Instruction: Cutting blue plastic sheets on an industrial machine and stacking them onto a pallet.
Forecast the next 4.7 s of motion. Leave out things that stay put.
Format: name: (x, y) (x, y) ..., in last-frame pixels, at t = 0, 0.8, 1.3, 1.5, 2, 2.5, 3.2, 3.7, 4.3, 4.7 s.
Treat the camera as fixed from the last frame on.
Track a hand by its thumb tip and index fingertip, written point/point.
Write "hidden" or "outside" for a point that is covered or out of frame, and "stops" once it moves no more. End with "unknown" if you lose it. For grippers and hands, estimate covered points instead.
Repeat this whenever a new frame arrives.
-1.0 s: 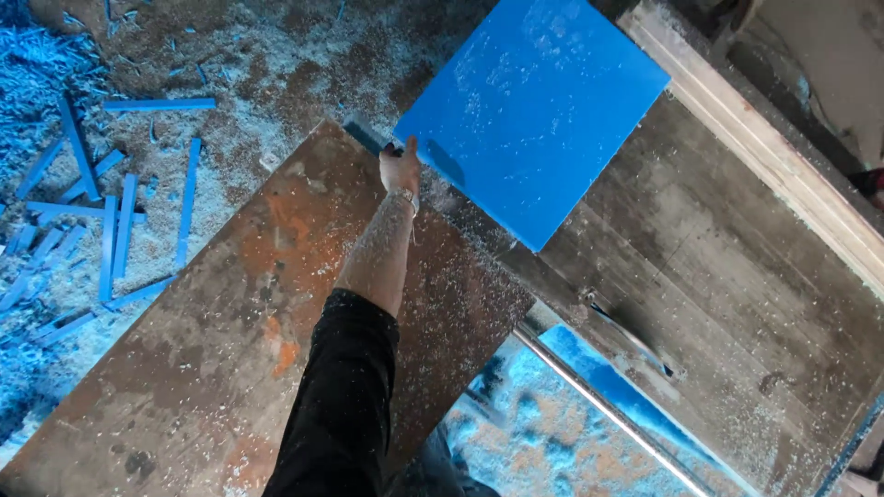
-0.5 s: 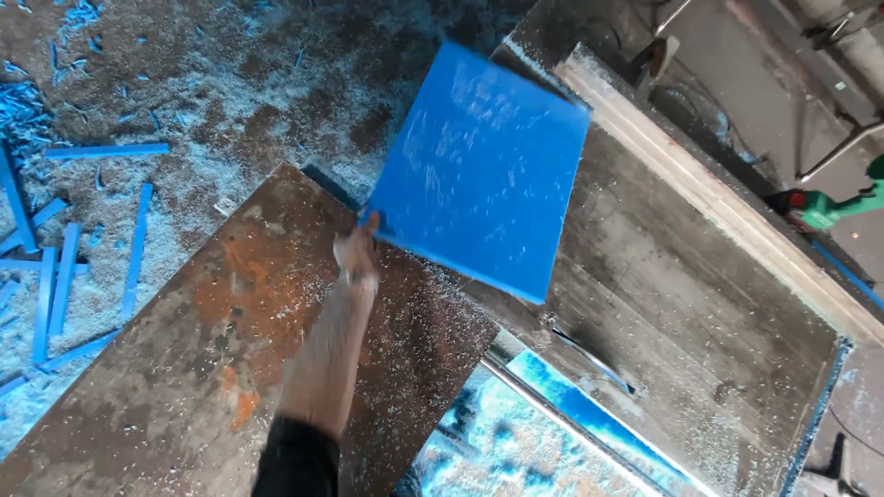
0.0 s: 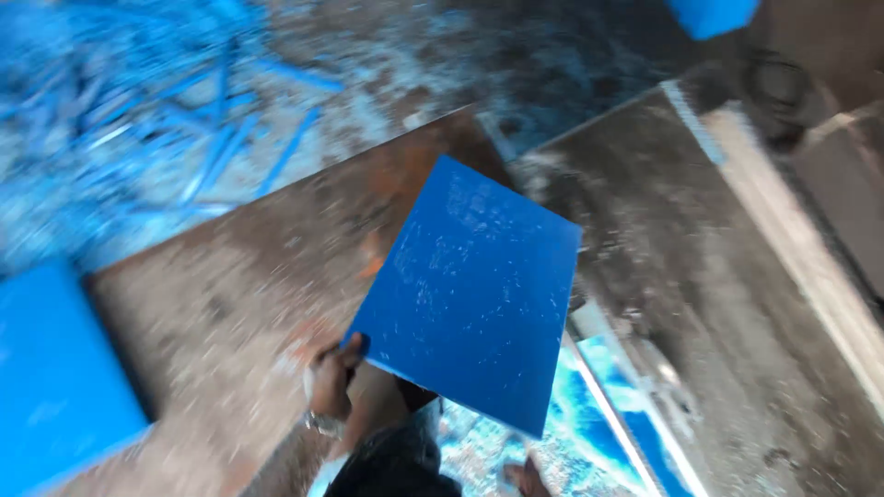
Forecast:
blue plastic sheet: (470, 293) (200, 446) outside (86, 469) (72, 357) (85, 349) (54, 374) (28, 391) outside outside
left hand: (356, 344)/(353, 358) outside outside outside outside outside outside outside outside outside
right hand: (524, 462)/(526, 437) (318, 461)/(311, 441) outside/(281, 473) (247, 480)/(261, 460) (184, 396)/(207, 388) (223, 342)/(257, 339) (192, 338)/(231, 331) (167, 341)/(205, 343) outside/(49, 341) outside

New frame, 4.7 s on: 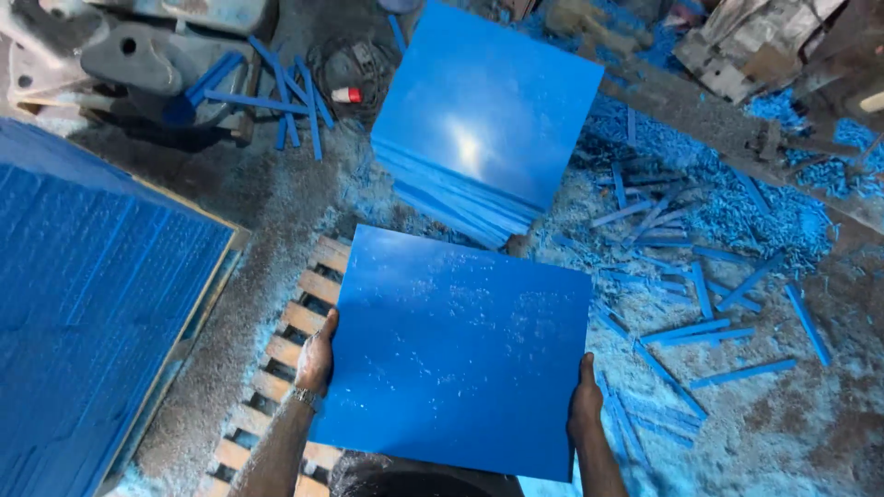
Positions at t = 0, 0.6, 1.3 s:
blue plastic sheet: (456, 351) (446, 213) (464, 124)
left hand: (332, 311)/(348, 330) (349, 156)/(346, 176) (368, 130)/(358, 128)
right hand: (589, 354)/(562, 366) (562, 243)/(541, 261) (541, 286)/(537, 299)

